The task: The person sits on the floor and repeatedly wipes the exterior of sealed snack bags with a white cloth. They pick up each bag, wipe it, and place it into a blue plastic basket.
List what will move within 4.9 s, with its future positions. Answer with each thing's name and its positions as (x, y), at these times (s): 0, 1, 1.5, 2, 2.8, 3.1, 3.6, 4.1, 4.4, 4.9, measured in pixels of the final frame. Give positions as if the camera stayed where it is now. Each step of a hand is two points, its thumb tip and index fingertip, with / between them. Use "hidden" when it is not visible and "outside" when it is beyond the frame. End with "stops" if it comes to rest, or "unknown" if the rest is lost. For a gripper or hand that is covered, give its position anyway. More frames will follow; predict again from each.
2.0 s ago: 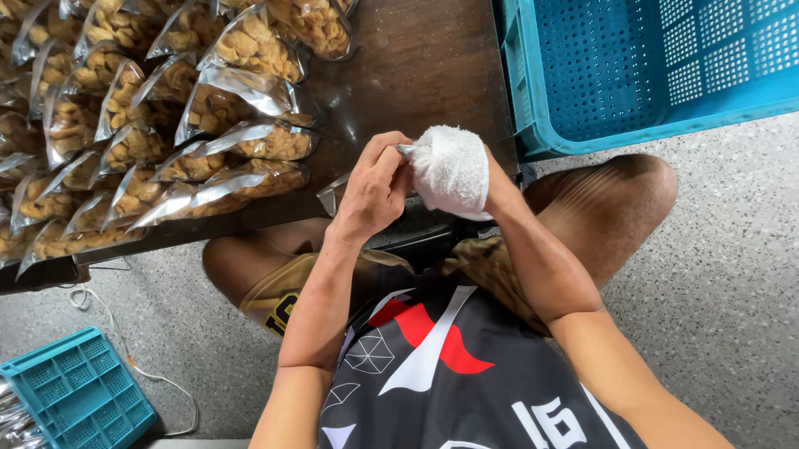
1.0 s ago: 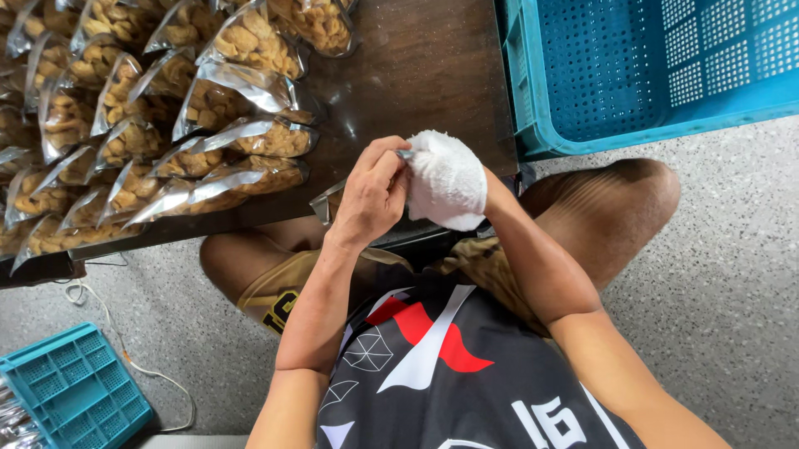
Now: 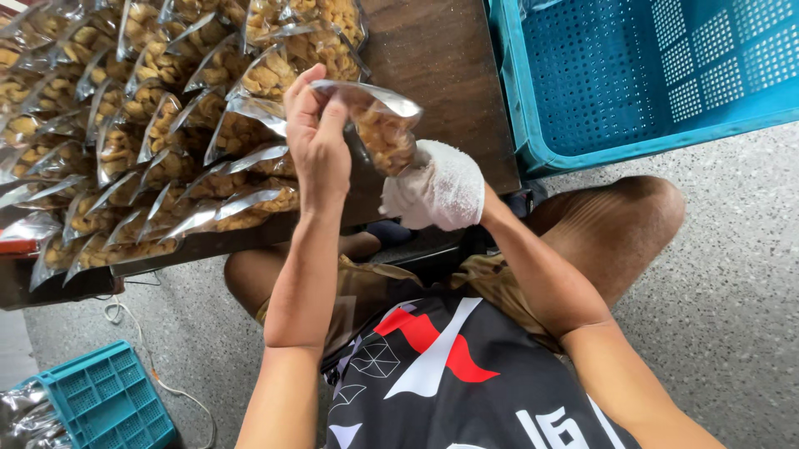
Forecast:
white cloth: (437, 187) (523, 164) (689, 114) (622, 107) (637, 81) (629, 90) (567, 149) (409, 160) (422, 159) (425, 168)
clear and silver snack bag: (378, 125) (291, 120) stops
clear and silver snack bag: hidden (538, 3) (538, 3) outside outside outside (467, 114) (381, 166) (383, 163) (388, 159)
left hand: (337, 102)/(353, 101) (508, 199)/(503, 180) (526, 14)/(528, 3) outside outside outside (453, 145)/(458, 140) (379, 177)/(387, 176) (373, 188)/(378, 190) (388, 177)/(395, 171)
right hand: (404, 182)/(400, 170) (491, 133)/(477, 131) (705, 70)/(638, 89) (635, 75)/(615, 75) (650, 45)/(620, 49) (650, 45)/(617, 47) (557, 114)/(550, 90) (383, 197)/(391, 149) (397, 181)/(415, 136) (394, 187)/(411, 143)

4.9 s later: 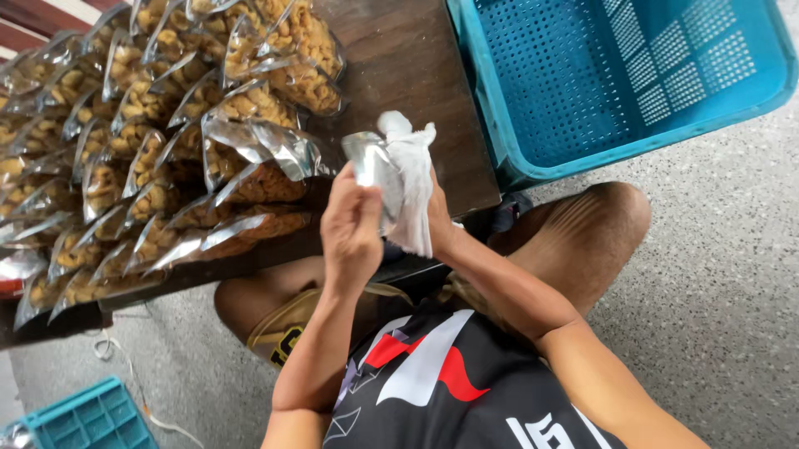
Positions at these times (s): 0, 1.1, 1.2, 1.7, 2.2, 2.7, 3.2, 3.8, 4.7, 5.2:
white cloth: (411, 178) (447, 211) (458, 186) (440, 193) (429, 184) (458, 179) (461, 179) (471, 179) (474, 181) (452, 176)
clear and silver snack bag: (375, 172) (383, 193) (371, 197) (387, 218) (394, 214) (401, 177) (402, 159) (415, 160) (423, 178) (414, 177)
left hand: (374, 189)/(381, 183) (405, 192)/(368, 173) (398, 195)/(357, 178) (412, 219)/(378, 190) (424, 208)/(392, 177) (419, 171)/(391, 142) (396, 147)/(400, 157) (426, 149)/(423, 141) (421, 166)/(421, 157) (412, 168)/(414, 161)
right hand: (382, 199)/(395, 154) (410, 222)/(402, 203) (418, 199)/(413, 181) (406, 183)/(407, 189) (407, 178)/(403, 166) (444, 158)/(438, 146) (422, 182)/(419, 152) (447, 170)/(441, 138) (445, 173)/(445, 158) (440, 175)/(448, 168)

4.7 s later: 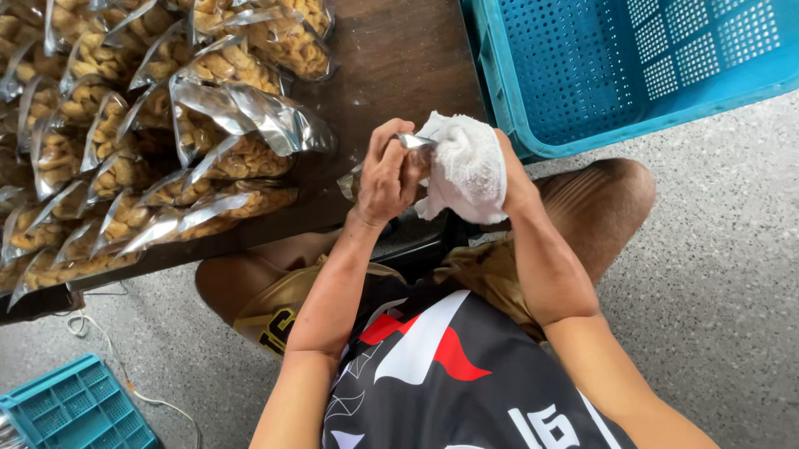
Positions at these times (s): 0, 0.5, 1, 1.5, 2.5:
white cloth: (463, 167) (439, 160) (460, 168) (480, 158) (430, 153)
clear and silver snack bag: (409, 162) (399, 162) (404, 164) (403, 144) (333, 120)
left hand: (409, 150)/(408, 141) (398, 153)/(401, 144) (397, 150)/(398, 149) (377, 130)/(386, 117) (311, 129)/(314, 150)
right hand: (433, 158)/(433, 142) (426, 160)/(435, 152) (425, 172)/(421, 147) (439, 166)/(436, 131) (401, 132)/(384, 135)

